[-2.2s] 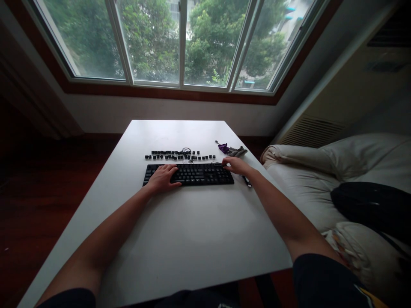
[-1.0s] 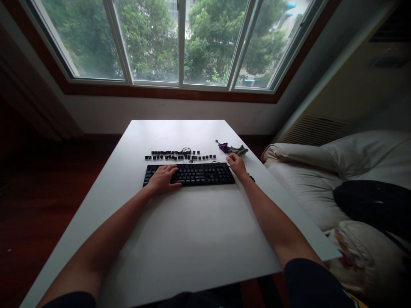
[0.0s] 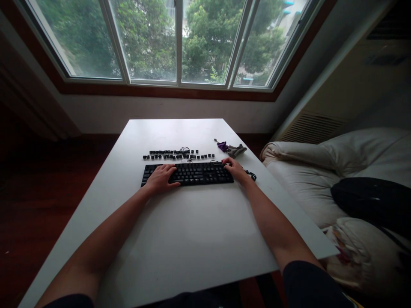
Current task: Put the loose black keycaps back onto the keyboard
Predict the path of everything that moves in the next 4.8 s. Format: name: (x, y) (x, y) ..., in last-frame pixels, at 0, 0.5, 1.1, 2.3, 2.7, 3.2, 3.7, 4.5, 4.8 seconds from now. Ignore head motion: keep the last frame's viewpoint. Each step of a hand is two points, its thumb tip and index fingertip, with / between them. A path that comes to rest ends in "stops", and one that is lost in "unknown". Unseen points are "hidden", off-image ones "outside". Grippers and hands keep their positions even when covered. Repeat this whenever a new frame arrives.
black keycap: (213, 156) (213, 156) (213, 156) (219, 164) stops

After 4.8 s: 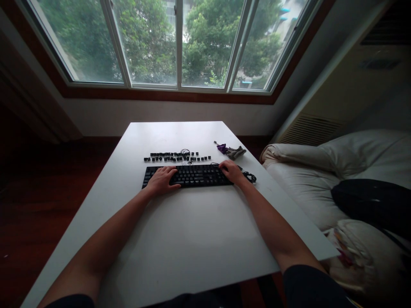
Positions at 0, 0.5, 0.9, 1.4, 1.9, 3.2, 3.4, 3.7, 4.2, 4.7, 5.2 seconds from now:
right hand: (223, 169)/(219, 169) (222, 168)/(219, 168) (227, 156)/(226, 160) (219, 158)/(221, 164) (224, 160)/(222, 166) (222, 163)/(220, 168) (222, 163)/(221, 168) (227, 163)/(225, 163) (226, 163)/(223, 164) (229, 161)/(224, 165) (229, 161)/(225, 165)

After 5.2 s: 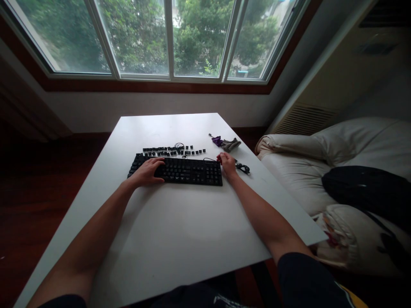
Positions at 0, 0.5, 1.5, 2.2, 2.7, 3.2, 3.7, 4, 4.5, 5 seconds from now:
black keycap: (218, 158) (216, 158) (210, 161) (215, 159) hidden hidden hidden hidden hidden hidden
wire keycap puller: (236, 162) (236, 162) (236, 162) (236, 162) (233, 160) (228, 157) (223, 154) (221, 151) (220, 149) (216, 150)
right hand: (222, 153)/(218, 158) (220, 154)/(214, 158) (210, 162)/(208, 162) (216, 158)/(214, 158) (232, 160)/(233, 161) unknown

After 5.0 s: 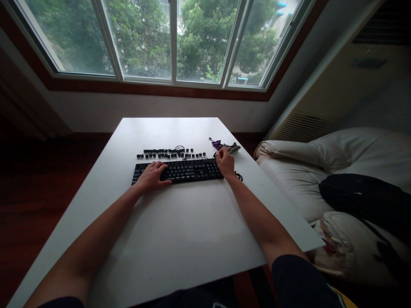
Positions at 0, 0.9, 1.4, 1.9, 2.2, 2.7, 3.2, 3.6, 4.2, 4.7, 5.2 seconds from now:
right hand: (218, 152)/(218, 154) (214, 152)/(212, 153) (213, 154)/(212, 154) (212, 157)/(210, 156) (213, 157)/(211, 156) (214, 155)/(213, 155) (214, 153)/(213, 154) (216, 150)/(215, 148) (218, 150)/(218, 150) (214, 150)/(215, 154) (210, 152)/(213, 155)

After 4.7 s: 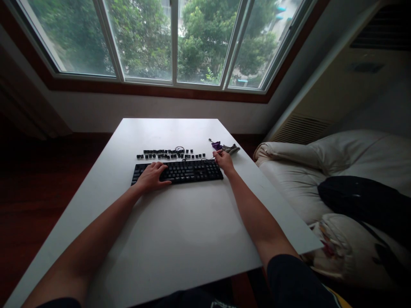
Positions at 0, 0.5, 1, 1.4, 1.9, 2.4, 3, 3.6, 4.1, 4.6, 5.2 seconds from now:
black keycap: hidden hidden hidden hidden hidden (201, 165) (198, 166) (196, 166) (194, 166) (192, 162) (189, 163)
wire keycap puller: (216, 155) (214, 154) (213, 156) (214, 156) (218, 153) (209, 156) (205, 159) (203, 160) (206, 160) (217, 161) (229, 163)
left hand: (171, 182)/(169, 168) (171, 182)/(169, 168) (171, 181)/(169, 168) (171, 181)/(170, 168) (171, 181)/(169, 168) (183, 176)/(182, 168) (195, 169)/(194, 167) (195, 173)/(195, 166) (192, 171)/(196, 167) (189, 167)/(193, 160) (190, 168)/(190, 162)
right hand: (213, 151)/(214, 155) (210, 153)/(212, 156) (208, 156)/(211, 158) (211, 155)/(213, 156) (215, 151)/(215, 152) (201, 157)/(202, 161) (202, 158)/(201, 163) stops

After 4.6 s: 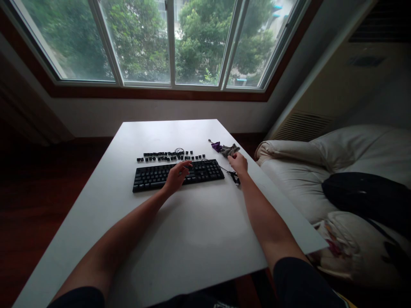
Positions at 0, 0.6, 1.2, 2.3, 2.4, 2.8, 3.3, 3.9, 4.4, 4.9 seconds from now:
black keycap: (191, 164) (188, 165) (190, 167) (188, 168) (189, 168) (213, 160) (212, 163) stops
wire keycap puller: (216, 163) (228, 164) (228, 164) (228, 164) (228, 164) hidden hidden hidden hidden hidden
left hand: (188, 170)/(192, 162) (189, 170)/(189, 164) (190, 170)/(189, 169) (187, 166)/(187, 166) (187, 166)/(187, 167) (193, 182)/(194, 171) stops

